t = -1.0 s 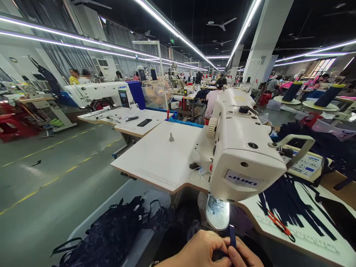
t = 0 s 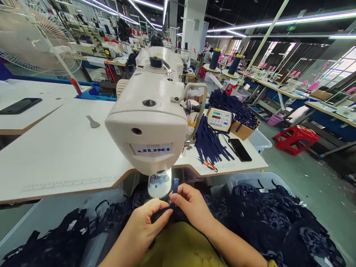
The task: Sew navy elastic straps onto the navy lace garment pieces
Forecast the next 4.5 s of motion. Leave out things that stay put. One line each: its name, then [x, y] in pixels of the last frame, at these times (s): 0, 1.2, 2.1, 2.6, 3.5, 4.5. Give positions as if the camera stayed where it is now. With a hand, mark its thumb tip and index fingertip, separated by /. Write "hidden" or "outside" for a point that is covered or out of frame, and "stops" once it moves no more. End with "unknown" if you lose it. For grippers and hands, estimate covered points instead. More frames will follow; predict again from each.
navy lace garment piece: [162, 215] [145, 204] [157, 195] [154, 187] [154, 183] [150, 182]
navy elastic strap: [175, 187] [193, 202] [171, 178] [171, 174] [168, 177] hidden
left hand: [172, 211]/[171, 215] [163, 221]/[170, 205] [151, 198]/[160, 187] [159, 206]/[168, 193] [166, 193]/[167, 180] [163, 192]/[164, 179]
right hand: [171, 196]/[173, 200] [176, 212]/[176, 215] [166, 187]/[165, 184] [169, 177]/[169, 174] [169, 165]/[164, 165] [168, 166]/[162, 167]

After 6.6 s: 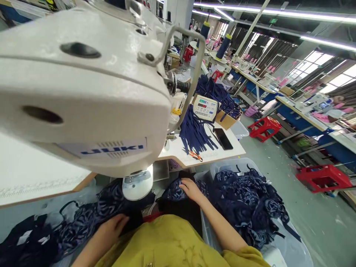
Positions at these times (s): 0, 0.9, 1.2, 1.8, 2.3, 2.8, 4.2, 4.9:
navy lace garment piece: [174, 191] [130, 223] [135, 203] [142, 187] [138, 184] [137, 184] [151, 183] [145, 203]
left hand: [134, 217]/[131, 217] [142, 223]/[143, 230] [139, 206]/[139, 221] [135, 202]/[140, 185] [138, 200]/[142, 183] [135, 199]/[140, 182] [144, 197]/[140, 181] [83, 221]/[83, 224]
right hand: [180, 186]/[181, 189] [145, 225]/[142, 220] [153, 194]/[155, 196] [158, 177]/[155, 168] [152, 173]/[142, 169] [151, 172]/[143, 174] [160, 177]/[160, 180] [155, 186]/[157, 189]

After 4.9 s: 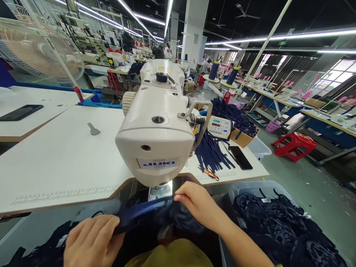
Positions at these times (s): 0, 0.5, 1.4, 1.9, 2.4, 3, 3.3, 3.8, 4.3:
navy lace garment piece: [167, 214] [168, 217] [171, 215] [171, 210] [171, 205] [165, 202] [166, 207] [165, 201] [166, 198]
navy elastic strap: hidden hidden hidden [203, 147] [207, 160] [185, 180] [185, 174] [180, 176] [178, 178]
left hand: [121, 221]/[121, 223] [160, 216]/[171, 200] [149, 216]/[163, 197] unknown
right hand: [176, 198]/[177, 202] [171, 187]/[172, 187] [172, 181]/[171, 182] [198, 162]/[198, 163] [210, 160]/[208, 165] [188, 170]/[176, 179] [177, 178]/[176, 177] [169, 186]/[169, 179] [170, 187]/[168, 181]

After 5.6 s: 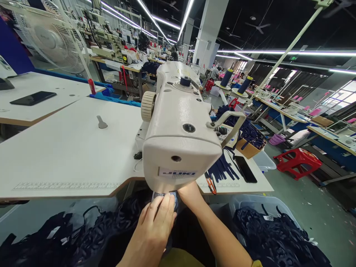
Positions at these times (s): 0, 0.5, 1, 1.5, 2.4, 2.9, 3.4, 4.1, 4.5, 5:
navy lace garment piece: [171, 203] [173, 203] [171, 205] [172, 204] [173, 204] [173, 206] [174, 206] [105, 244] [107, 250] [169, 254]
left hand: [172, 212]/[176, 196] [172, 212]/[175, 197] [171, 212]/[171, 198] [171, 214]/[174, 201] [172, 212]/[174, 197] [171, 213]/[172, 197] [170, 216]/[173, 202] [92, 235]/[84, 244] [86, 218]/[95, 216] [163, 234]/[165, 210]

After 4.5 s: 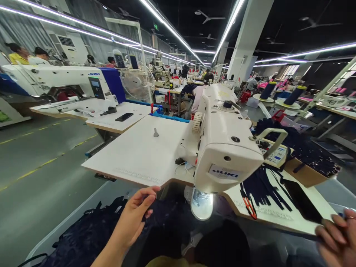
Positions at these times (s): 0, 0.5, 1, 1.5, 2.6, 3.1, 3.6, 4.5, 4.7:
navy lace garment piece: [164, 222] [208, 251] [206, 248] [206, 254] [209, 256] [212, 245] [205, 239] [208, 245] [203, 239]
navy elastic strap: hidden [205, 227] [213, 227] [210, 222] [214, 229] [227, 221] [222, 215] [239, 242] [228, 223]
left hand: [155, 194]/[157, 196] [203, 229]/[204, 210] [206, 232]/[203, 231] [206, 228]/[203, 224] [208, 241]/[211, 245] [207, 231]/[203, 232] [211, 229]/[205, 229] [205, 235]/[210, 235] [208, 231]/[203, 229]
right hand: [334, 214]/[339, 213] [213, 229]/[204, 222] [209, 233]/[209, 231] [214, 227]/[209, 222] [216, 225]/[214, 225] [219, 223]/[217, 214] [220, 229]/[213, 224] [220, 235]/[221, 235] [215, 226]/[214, 223]

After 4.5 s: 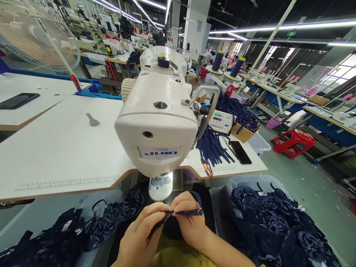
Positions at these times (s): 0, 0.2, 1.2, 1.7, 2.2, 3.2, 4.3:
navy lace garment piece: [166, 226] [162, 221] [155, 192] [157, 187] [159, 186] [158, 213] [152, 200]
navy elastic strap: [192, 211] [184, 197] [172, 177] [168, 178] [172, 182] [182, 192] [168, 180]
left hand: [162, 220]/[166, 218] [166, 213]/[161, 213] [154, 209]/[167, 197] [162, 200]/[167, 186] [162, 199]/[167, 185] [157, 204]/[161, 205] [156, 207]/[150, 196]
right hand: [175, 213]/[176, 213] [171, 206]/[170, 203] [166, 185]/[169, 173] [171, 172]/[171, 173] [170, 170]/[168, 172] [173, 205]/[169, 204] [165, 190]/[170, 195]

